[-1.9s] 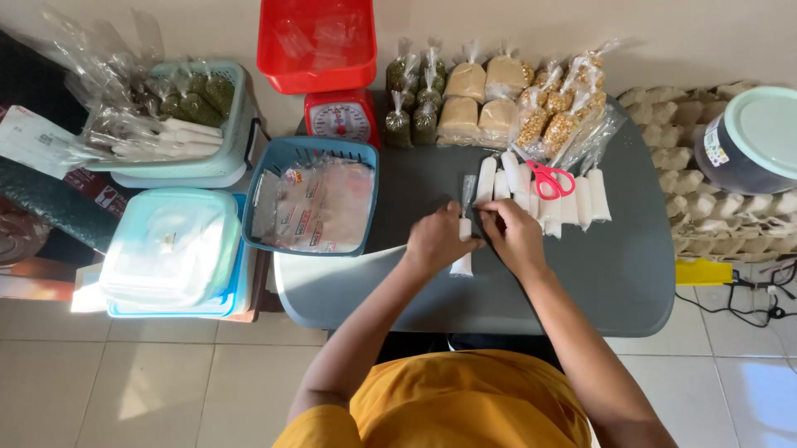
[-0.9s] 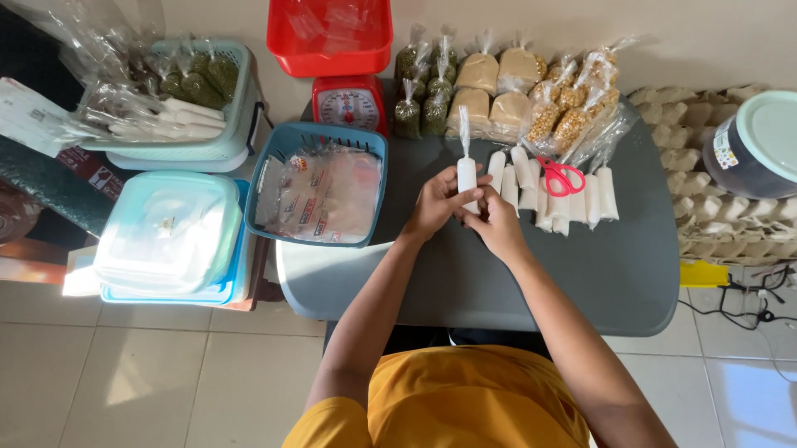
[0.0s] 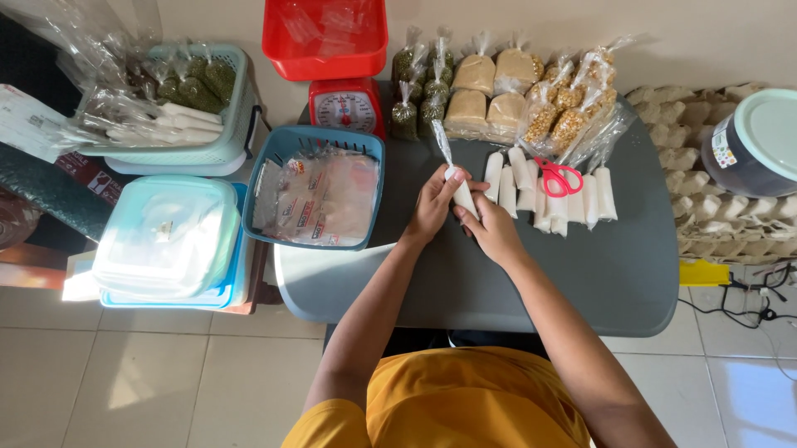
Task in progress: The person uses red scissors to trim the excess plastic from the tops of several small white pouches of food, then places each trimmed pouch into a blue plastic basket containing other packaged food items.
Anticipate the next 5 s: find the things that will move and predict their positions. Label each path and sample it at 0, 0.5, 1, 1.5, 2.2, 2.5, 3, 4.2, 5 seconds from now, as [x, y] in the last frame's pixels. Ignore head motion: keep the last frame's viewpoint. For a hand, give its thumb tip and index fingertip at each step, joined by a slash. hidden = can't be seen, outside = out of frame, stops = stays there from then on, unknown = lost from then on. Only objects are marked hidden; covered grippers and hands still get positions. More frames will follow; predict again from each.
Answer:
small white pouch: [461, 192] [459, 191] [463, 188] [471, 202] [195, 81] [164, 90] [199, 105] [203, 113] [203, 113]
small white pouch: [493, 177] [493, 177] [493, 177] [493, 177] [493, 177] [493, 177] [493, 177] [493, 177] [482, 188]
left hand: [466, 170]/[476, 174] [462, 165]/[472, 173] [466, 173]/[472, 164] [471, 209]/[460, 199] [184, 72]/[166, 64] [154, 76]/[136, 76] [188, 91]/[179, 90] [442, 143]/[440, 133] [499, 176]/[490, 160]
right hand: [455, 208]/[465, 211] [450, 208]/[463, 212] [455, 205]/[465, 213] [457, 213]/[461, 203] [452, 218]/[457, 218] [453, 216]/[457, 217] [449, 218]/[454, 218] [477, 201]/[486, 203] [497, 193]/[504, 199]

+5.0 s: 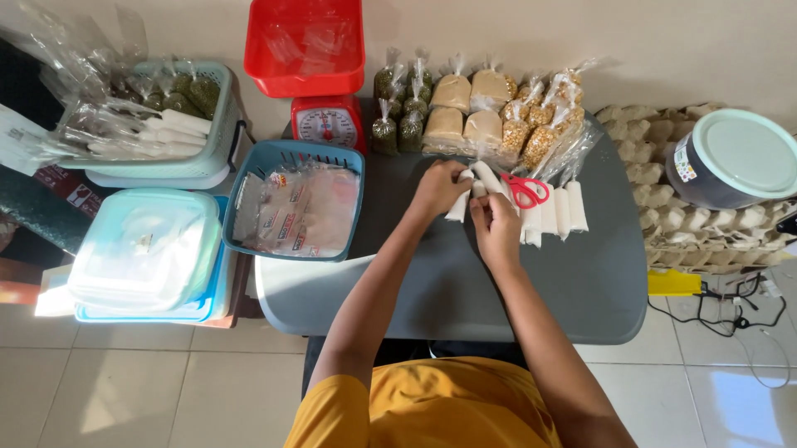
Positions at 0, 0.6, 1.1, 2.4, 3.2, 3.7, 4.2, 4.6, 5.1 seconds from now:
small white pouch: [461, 195] [452, 209] [452, 201] [459, 215] [442, 247] [444, 253] [448, 241] [441, 218] [444, 202]
left hand: [477, 183]/[468, 169] [456, 194]/[451, 177] [453, 192]/[443, 176] [472, 225]/[468, 191] [449, 182]/[463, 182] [443, 183]/[459, 182] [431, 175]/[451, 172] [399, 167]/[437, 160] [437, 181]/[441, 162]
right hand: [474, 199]/[480, 204] [486, 194]/[478, 189] [442, 220]/[456, 202] [469, 194]/[471, 196] [441, 213]/[436, 213] [436, 220]/[430, 224] [431, 222]/[424, 213] [435, 220]/[435, 211] [436, 216]/[438, 212]

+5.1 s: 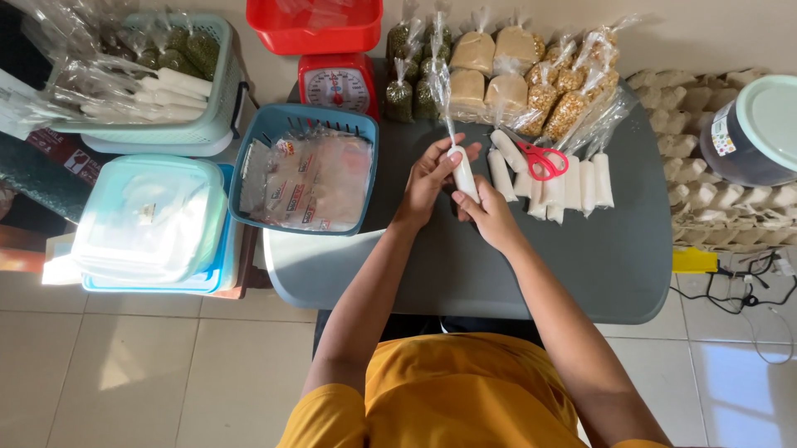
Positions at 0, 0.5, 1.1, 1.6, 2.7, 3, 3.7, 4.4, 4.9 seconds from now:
small white pouch: [463, 177] [471, 175] [468, 172] [466, 171] [462, 174] [459, 179] [459, 175] [454, 207] [469, 222]
left hand: [458, 154]/[461, 133] [465, 157]/[444, 126] [477, 184]/[462, 147] [475, 194]/[475, 158] [481, 174]/[458, 149] [459, 151]/[459, 146] [465, 157]/[466, 138] [476, 173]/[477, 166] [495, 196]/[501, 194]
right hand: [454, 192]/[456, 187] [468, 188]/[481, 166] [481, 183]/[477, 177] [484, 182]/[480, 176] [460, 193]/[481, 168] [457, 195]/[467, 175] [463, 189]/[468, 174] [485, 177]/[489, 168] [503, 171]/[488, 164]

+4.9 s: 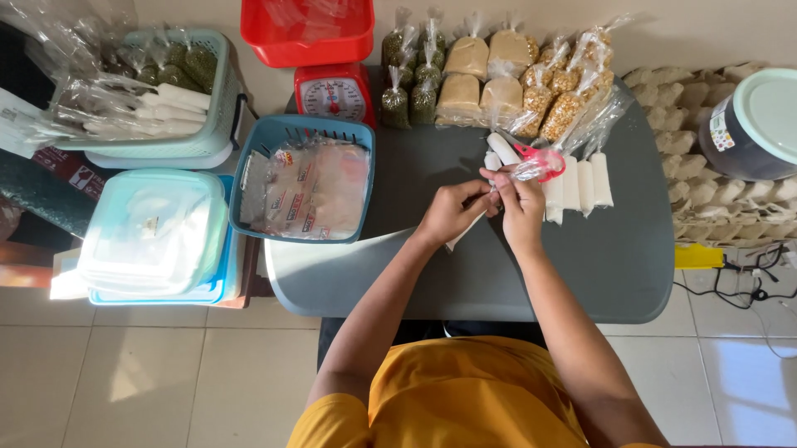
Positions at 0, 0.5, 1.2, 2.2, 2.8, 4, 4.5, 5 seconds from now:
red scissors: [537, 161] [537, 161] [537, 161] [551, 152] [505, 157] [526, 146] [534, 153] [534, 160]
clear plastic offcut: hidden hidden hidden hidden hidden [433, 128] [461, 128] hidden
left hand: [493, 199]/[499, 198] [499, 216]/[503, 222] [497, 202]/[509, 187] [441, 162]/[458, 145] [446, 159]/[464, 139] [437, 154]/[441, 130] [457, 148]/[460, 142] outside
right hand: [499, 174]/[484, 168] [539, 163]/[518, 158] [508, 143]/[491, 140] [568, 163]/[568, 159] [518, 167]/[517, 155] [540, 155]/[539, 146] [541, 160]/[545, 155] [520, 158]/[524, 157]

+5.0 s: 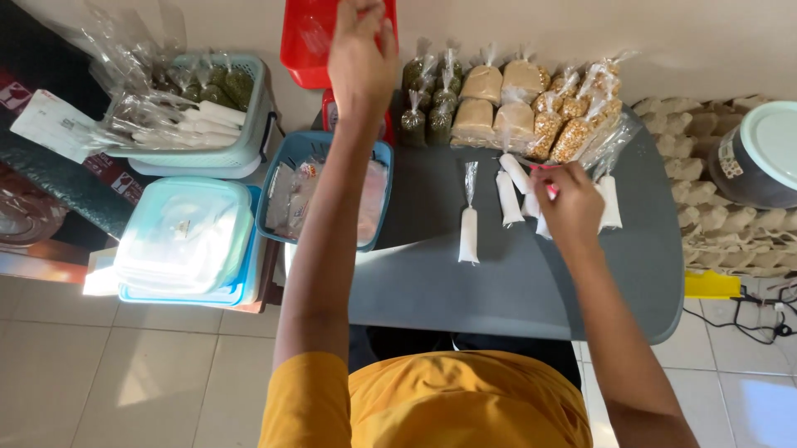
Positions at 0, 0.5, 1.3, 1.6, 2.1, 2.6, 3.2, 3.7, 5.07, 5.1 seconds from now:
small white pouch: [468, 235] [471, 234] [483, 212] [481, 196] [477, 195] [481, 196] [473, 198] [472, 198] stops
left hand: [380, 23]/[381, 13] [424, 20]/outside [494, 194]/[487, 187] [476, 179]/[478, 173] [482, 182]/[489, 172] [495, 194]/[495, 167] [476, 181]/[491, 166] [477, 180]/[491, 174] stops
right hand: [535, 176]/[538, 175] [458, 219]/[474, 202] [479, 208]/[505, 193] [474, 207]/[474, 205] [476, 206]/[473, 213] [473, 216]/[482, 207] [458, 219]/[478, 210] [469, 209]/[474, 221] [464, 211]/[473, 214] [464, 211]/[472, 213]

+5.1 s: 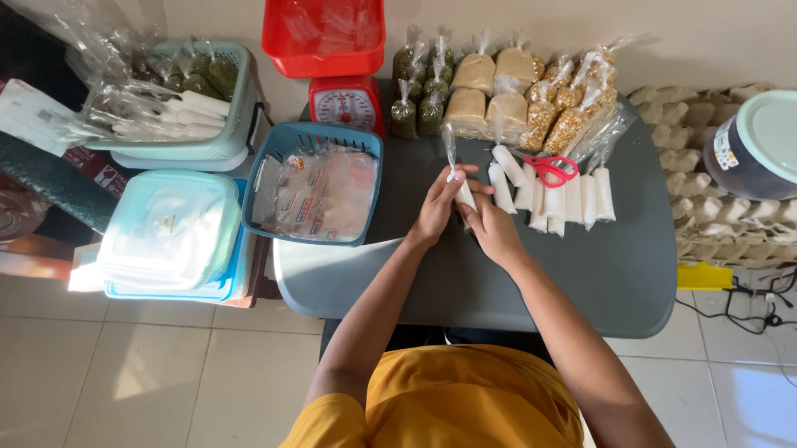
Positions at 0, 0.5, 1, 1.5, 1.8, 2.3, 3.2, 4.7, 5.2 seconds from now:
small white pouch: [461, 190] [472, 195] [375, 127] [191, 81] [208, 95] [218, 102] [212, 104] stops
small white pouch: [501, 187] [501, 187] [501, 187] [501, 187] [501, 187] [501, 187] [502, 190] [484, 190] [484, 212]
left hand: [466, 172]/[481, 167] [481, 193]/[471, 170] [369, 123]/[354, 103] [185, 66]/[155, 72] [200, 79]/[176, 86] [218, 99]/[163, 88] [357, 95]/[370, 97] [483, 173]/[488, 163] [502, 196]/[497, 184]
right hand: [458, 205]/[466, 208] [463, 199]/[470, 191] [456, 213]/[459, 201] [455, 214]/[457, 200] [453, 214]/[456, 200] [454, 214]/[456, 202] [488, 194]/[500, 189] [479, 204]/[500, 180] [506, 188]/[506, 182]

